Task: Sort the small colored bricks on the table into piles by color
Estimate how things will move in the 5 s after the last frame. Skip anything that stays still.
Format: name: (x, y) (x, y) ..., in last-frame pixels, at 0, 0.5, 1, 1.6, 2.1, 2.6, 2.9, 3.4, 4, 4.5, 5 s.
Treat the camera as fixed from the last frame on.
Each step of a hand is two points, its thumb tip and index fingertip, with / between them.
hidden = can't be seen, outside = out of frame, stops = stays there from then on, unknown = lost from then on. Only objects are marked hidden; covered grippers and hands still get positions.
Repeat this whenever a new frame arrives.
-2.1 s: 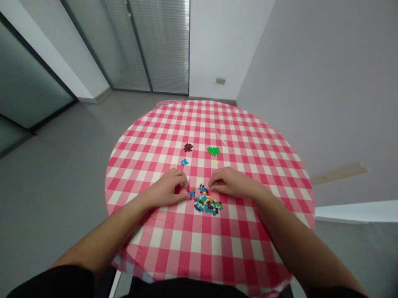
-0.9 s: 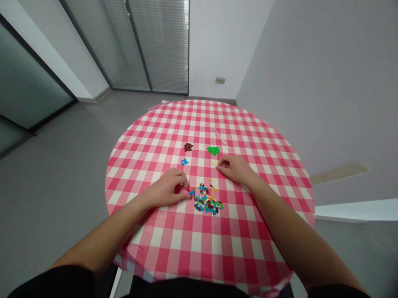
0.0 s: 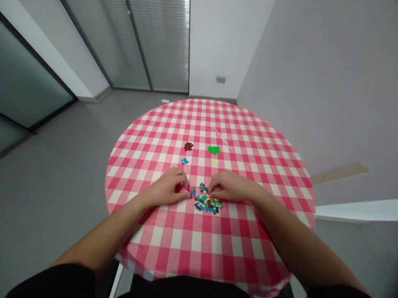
pile of mixed colored bricks: (206, 200) (206, 200) (206, 200) (206, 200) (206, 200) (206, 200) (202, 200) (201, 198) (203, 192) stops
small yellow brick: hidden (207, 194) (216, 175) (220, 166) (219, 165) (219, 165) (219, 165) (219, 165) hidden hidden hidden
left hand: (191, 194)/(186, 190) (191, 194)/(186, 189) (191, 195)/(186, 190) (191, 195)/(186, 190) (191, 196)/(186, 191) (192, 199)/(188, 189) (196, 207)/(190, 193) (195, 195)/(188, 193) (198, 224)/(190, 197) (198, 196)/(188, 191) (197, 219)/(189, 196)
right hand: (213, 195)/(210, 198) (212, 195)/(211, 197) (219, 178)/(217, 180) (223, 168)/(219, 167) (222, 168)/(220, 166) (225, 208)/(229, 197) (211, 206)/(215, 199) (206, 212)/(213, 202) (221, 209)/(224, 196) (207, 187)/(212, 188) (226, 206)/(223, 198)

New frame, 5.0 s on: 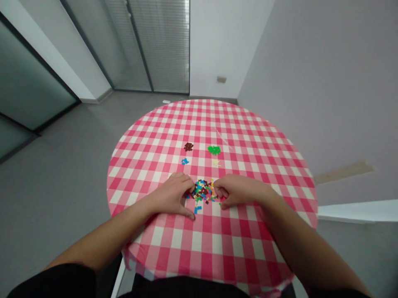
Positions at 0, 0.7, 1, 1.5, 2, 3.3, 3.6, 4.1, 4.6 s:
small green brick: hidden (210, 192) (209, 190) (217, 169) (223, 159) (220, 156) (218, 155) (217, 154) hidden
left hand: (196, 219)/(189, 196) (199, 216)/(191, 195) (200, 203)/(190, 193) (199, 201)/(190, 194) (199, 202)/(189, 195) (198, 202)/(188, 195) (198, 201)/(189, 196) (196, 196)/(190, 194) (196, 196)/(190, 194)
right hand: (226, 206)/(223, 198) (215, 194)/(213, 194) (214, 191)/(213, 195) (218, 171)/(218, 172) (226, 159)/(222, 158) (225, 159)/(220, 158) (223, 158)/(219, 156) (211, 182)/(207, 184) (214, 185)/(206, 187)

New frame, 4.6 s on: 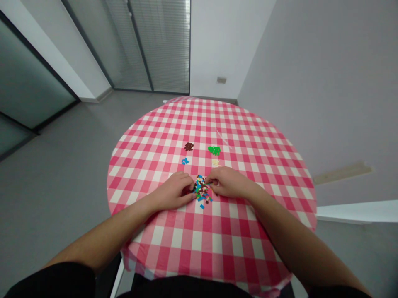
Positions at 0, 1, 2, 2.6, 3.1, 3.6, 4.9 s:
small green brick: hidden (210, 189) (224, 157) (223, 156) (224, 158) (220, 155) (218, 154)
left hand: (197, 195)/(190, 193) (197, 197)/(190, 195) (198, 198)/(188, 195) (198, 198)/(189, 195) (197, 198)/(189, 195) (197, 198)/(188, 195) (183, 189)/(191, 190)
right hand: (214, 185)/(206, 187) (216, 188)/(211, 191) (228, 159)/(226, 150) (226, 156)/(224, 150) (228, 158)/(225, 151) (226, 159)/(221, 152) (201, 190)/(195, 192)

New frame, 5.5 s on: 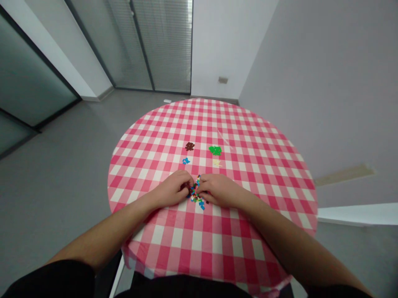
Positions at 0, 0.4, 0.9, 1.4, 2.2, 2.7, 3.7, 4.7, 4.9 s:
small green brick: (197, 192) (202, 184) (223, 159) (222, 158) (222, 155) (221, 155) (220, 154) hidden hidden
left hand: (184, 189)/(192, 190) (184, 189)/(192, 190) (184, 188)/(192, 189) (184, 189)/(192, 190) (185, 188)/(192, 190) (184, 188)/(191, 188) (184, 186)/(190, 187) (195, 185)/(189, 186) (194, 183)/(190, 183)
right hand: (201, 194)/(197, 198) (206, 186)/(202, 188) (227, 160)/(222, 159) (227, 158)/(224, 152) (225, 155)/(224, 154) (226, 158)/(221, 157) (201, 177)/(203, 180) (199, 184)/(197, 187) (198, 183)/(200, 187)

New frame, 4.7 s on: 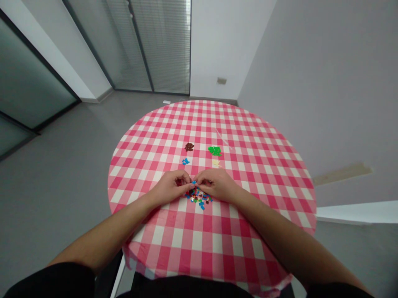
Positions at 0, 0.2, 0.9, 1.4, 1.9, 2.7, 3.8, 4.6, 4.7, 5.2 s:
small blue brick: (194, 183) (193, 181) (182, 169) (180, 169) (183, 166) (184, 164) hidden hidden hidden hidden
small brown brick: hidden hidden (198, 174) (198, 177) (198, 177) (199, 168) (186, 160) (187, 149) (187, 150) hidden
left hand: (194, 185)/(189, 186) (193, 184)/(189, 183) (181, 169)/(182, 170) (180, 170)/(179, 170) (182, 171)/(182, 170) (185, 174)/(187, 173) (195, 170)/(197, 161) (191, 160)/(193, 152) (190, 162)/(192, 159) (194, 199)/(192, 192)
right hand: (198, 184)/(197, 188) (197, 183)/(199, 188) (200, 176)/(196, 177) (203, 176)/(198, 177) (203, 178)/(196, 178) (207, 172)/(199, 168) (214, 177)/(205, 177) (211, 178)/(205, 178) stops

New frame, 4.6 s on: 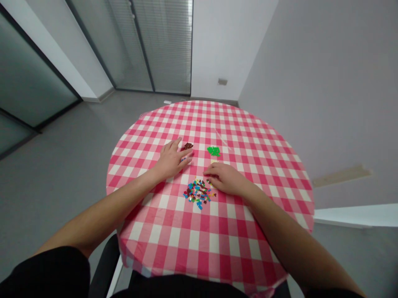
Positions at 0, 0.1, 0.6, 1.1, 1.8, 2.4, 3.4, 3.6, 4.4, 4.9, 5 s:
small brown brick: hidden hidden hidden (190, 193) (187, 166) (181, 147) (183, 148) stops
left hand: (190, 159)/(192, 151) (188, 161)/(190, 158) (192, 198)/(190, 191) (192, 200)/(192, 193) (185, 166)/(186, 165) (180, 147)/(180, 148) (179, 150)/(185, 145) stops
right hand: (209, 178)/(203, 177) (209, 178)/(203, 177) (208, 178)/(203, 177) (209, 178)/(203, 177) (209, 178)/(203, 177) (209, 177)/(204, 177) (209, 178)/(203, 178) (208, 181)/(203, 182) (204, 189)/(199, 190) (206, 192)/(202, 192) (206, 191)/(203, 191)

